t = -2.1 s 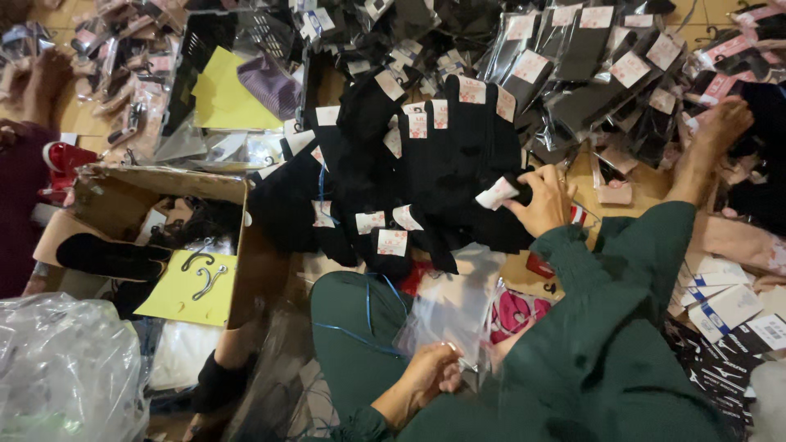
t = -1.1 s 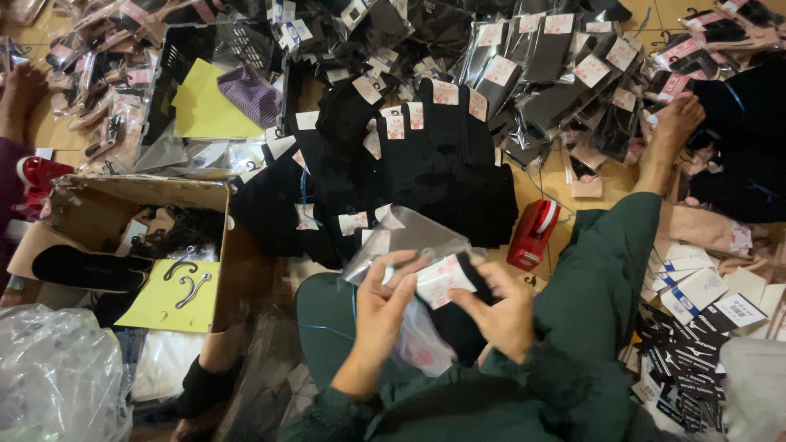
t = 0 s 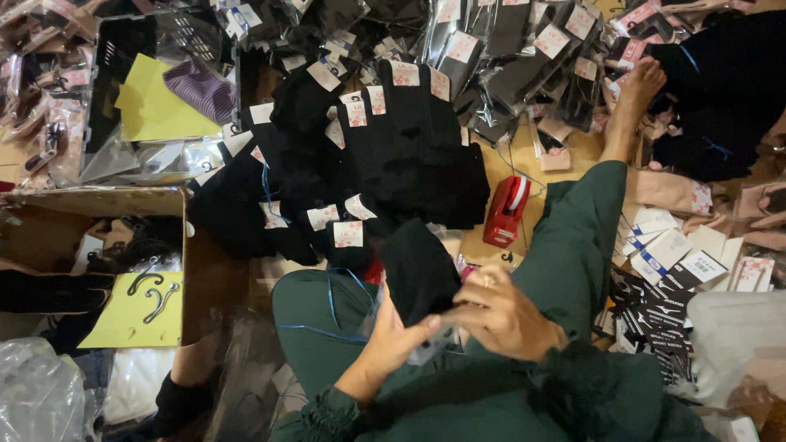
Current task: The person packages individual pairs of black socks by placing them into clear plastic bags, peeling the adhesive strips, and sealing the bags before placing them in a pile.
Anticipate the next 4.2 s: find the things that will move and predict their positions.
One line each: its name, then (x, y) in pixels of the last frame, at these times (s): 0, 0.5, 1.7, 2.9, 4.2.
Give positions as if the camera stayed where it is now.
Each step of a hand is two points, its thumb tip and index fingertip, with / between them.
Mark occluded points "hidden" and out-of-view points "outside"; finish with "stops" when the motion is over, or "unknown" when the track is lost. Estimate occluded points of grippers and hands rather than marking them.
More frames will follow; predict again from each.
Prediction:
black sock pair with label: (420, 276) (437, 266) (435, 320) (448, 341) (433, 315)
clear plastic bag: (418, 329) (434, 301) (436, 344) (447, 325) (427, 308)
left hand: (439, 319)/(415, 265) (441, 291)/(431, 248) (436, 283)/(427, 261) (424, 303)/(425, 255) (385, 272)/(402, 266)
right hand: (449, 313)/(442, 318) (461, 275)/(467, 287) (442, 289)/(439, 254) (464, 277)/(457, 264) (499, 243)/(499, 244)

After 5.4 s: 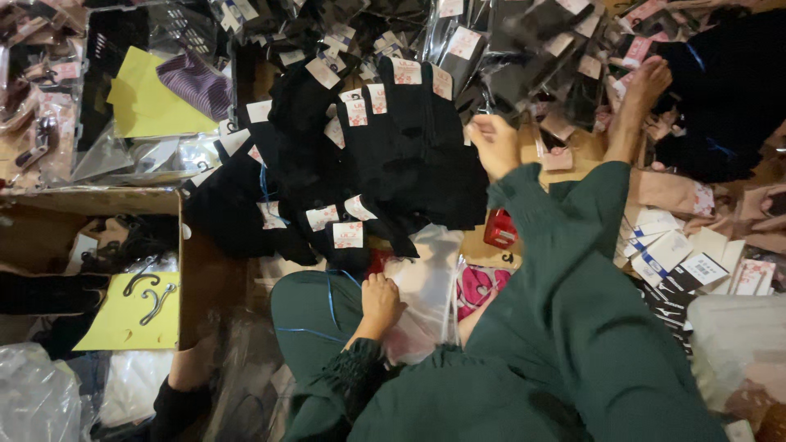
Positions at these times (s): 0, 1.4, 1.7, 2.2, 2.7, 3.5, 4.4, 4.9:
black sock pair with label: (446, 117) (460, 323) (440, 321) (453, 321) (460, 347) (458, 287) (440, 355) (427, 351)
clear plastic bag: (424, 295) (385, 262) (385, 245) (404, 270) (411, 303) (425, 319) (442, 374) (429, 370)
left hand: (406, 307)/(389, 287) (357, 255)/(357, 262) (421, 279)/(406, 251) (446, 300)/(440, 278) (445, 326)/(448, 288) (450, 310)/(439, 269) (422, 294)/(419, 279) (412, 292)/(409, 281)
right hand: (469, 127)/(478, 116) (455, 308)/(460, 289) (435, 300)/(444, 298) (447, 306)/(450, 270) (460, 299)/(451, 295) (469, 288)/(460, 292) (560, 139)/(550, 133) (644, 70)/(655, 54)

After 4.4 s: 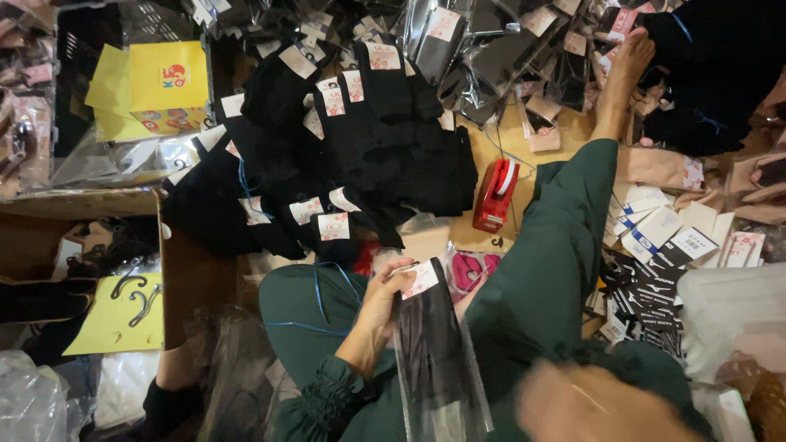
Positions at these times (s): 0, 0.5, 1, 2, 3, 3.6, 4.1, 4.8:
black sock pair with label: (432, 338) (419, 335) (396, 320) (422, 329) (427, 312) hidden hidden hidden
clear plastic bag: (436, 356) (423, 353) (402, 344) (417, 320) (426, 308) hidden hidden hidden
black sock pair with label: (388, 86) (388, 86) (388, 86) (388, 86) (388, 86) (388, 86) (388, 121) (412, 205)
clear plastic bag: hidden hidden hidden hidden hidden (413, 287) (413, 286) (324, 254)
left hand: (413, 278)/(410, 264) (403, 277)/(400, 266) (380, 268)/(378, 259) (374, 270)/(386, 275) (410, 277)/(410, 265) (401, 294)/(380, 275) (392, 282)/(385, 263) (318, 242)/(325, 248)
right hand: (546, 113)/(535, 108) (630, 39)/(641, 22) (565, 167)/(559, 147) (451, 237)/(446, 239) (450, 254)/(450, 234) (462, 98)/(482, 61) (379, 136)/(407, 112) (409, 189)/(410, 168)

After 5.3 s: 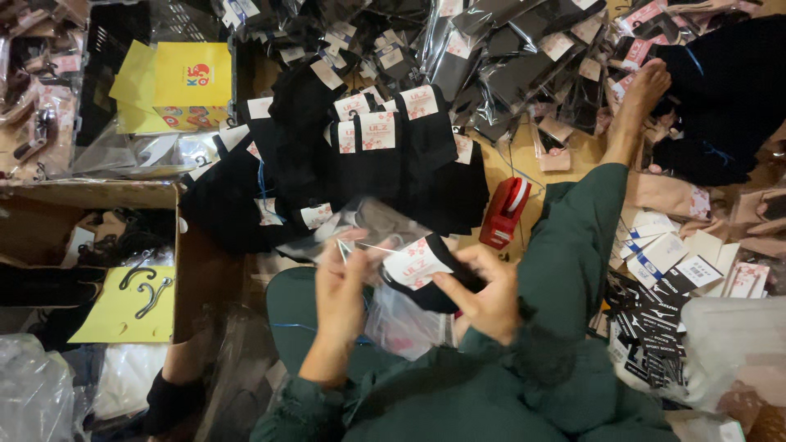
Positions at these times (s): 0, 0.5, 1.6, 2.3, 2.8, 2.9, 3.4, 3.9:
black sock pair with label: (432, 276) (426, 313) (438, 309) (422, 267) (454, 283) (453, 282) (435, 287) (452, 315)
clear plastic bag: (362, 233) (363, 247) (395, 238) (419, 323) (443, 321) (444, 319) (432, 305) (444, 347)
left hand: (357, 245)/(356, 234) (386, 266)/(392, 236) (439, 312)/(442, 287) (433, 313)/(433, 283) (453, 298)/(460, 262) (453, 296)/(467, 266) (395, 275)/(442, 293) (452, 308)/(447, 277)
right hand: (434, 275)/(446, 258) (427, 296)/(440, 291) (442, 294)/(437, 256) (491, 329)/(457, 314) (455, 287)/(454, 302) (465, 271)/(461, 294) (437, 358)/(447, 350) (455, 254)/(458, 247)

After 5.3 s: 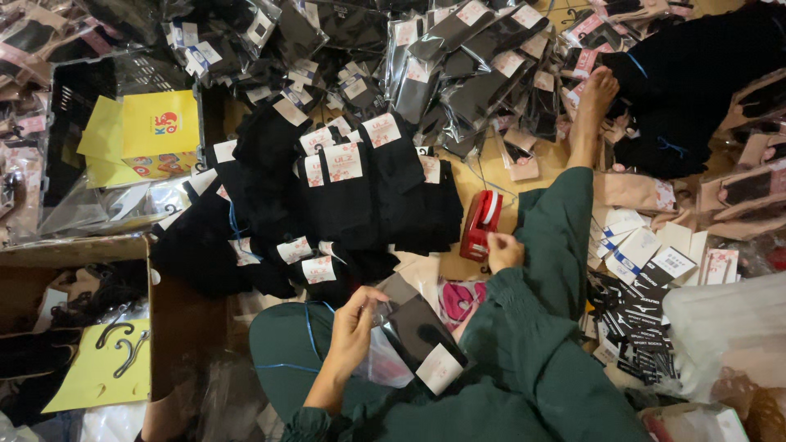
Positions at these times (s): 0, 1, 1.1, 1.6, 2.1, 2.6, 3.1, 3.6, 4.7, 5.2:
black sock pair with label: (424, 344) (424, 335) (421, 338) (436, 189) (450, 52) stops
clear plastic bag: (416, 334) (419, 324) (418, 328) (434, 185) (450, 52) stops
black sock pair with label: (348, 196) (348, 196) (348, 196) (348, 196) (348, 196) (348, 196) (349, 166) (399, 302) (422, 331) (386, 296)
clear plastic bag: hidden hidden hidden (404, 323) (404, 323) (401, 322) (386, 331) (307, 270) (395, 356) (398, 359)
black sock pair with label: (270, 136) (270, 136) (270, 136) (270, 136) (269, 144) (265, 157) stops
left hand: (371, 297)/(387, 302) (403, 311)/(400, 308) (404, 318)/(403, 317) (394, 321)/(378, 303) (407, 331)/(385, 312) (387, 319)/(380, 304) (376, 322)/(384, 323) (336, 289)/(336, 276) (385, 347)/(392, 296) (404, 315)/(406, 296)
right hand: (491, 232)/(495, 235) (424, 293)/(432, 251) (415, 304)/(427, 268) (430, 163)/(430, 140) (280, 138)/(218, 131) (390, 180)/(349, 167) (343, 156)/(358, 143) (387, 295)/(395, 278) (460, 301)/(428, 317) (418, 326)/(410, 334)

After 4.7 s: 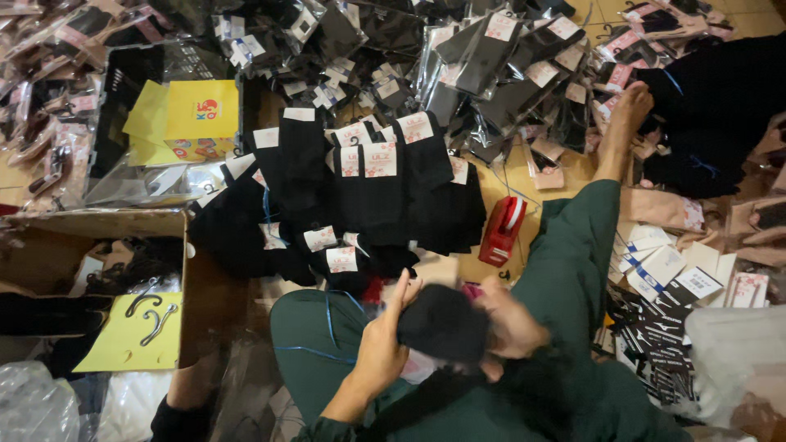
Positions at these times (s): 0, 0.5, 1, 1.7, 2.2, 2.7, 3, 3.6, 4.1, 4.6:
black sock pair with label: (442, 325) (413, 285) (446, 304) (411, 292) (436, 340) (413, 294) (441, 318) (441, 355) (443, 350) (455, 360)
clear plastic bag: (418, 344) (426, 341) (435, 345) (414, 319) (436, 356) (418, 313) (435, 312) (439, 336) (442, 329) (456, 341)
left hand: (405, 338)/(415, 289) (429, 306)/(430, 288) (453, 323)/(443, 267) (384, 279)/(405, 270) (433, 309)/(430, 289) (412, 300)/(420, 302) (392, 293)/(403, 282) (386, 287)/(401, 294) (387, 294)/(407, 298) (432, 305)/(435, 309)
right hand: (482, 299)/(449, 313) (444, 315)/(434, 323) (465, 302)/(470, 292) (435, 374)/(444, 381) (443, 291)/(446, 285) (458, 316)/(437, 300) (469, 315)/(462, 297) (479, 253)/(477, 250) (492, 266)/(487, 268) (440, 306)/(453, 267)

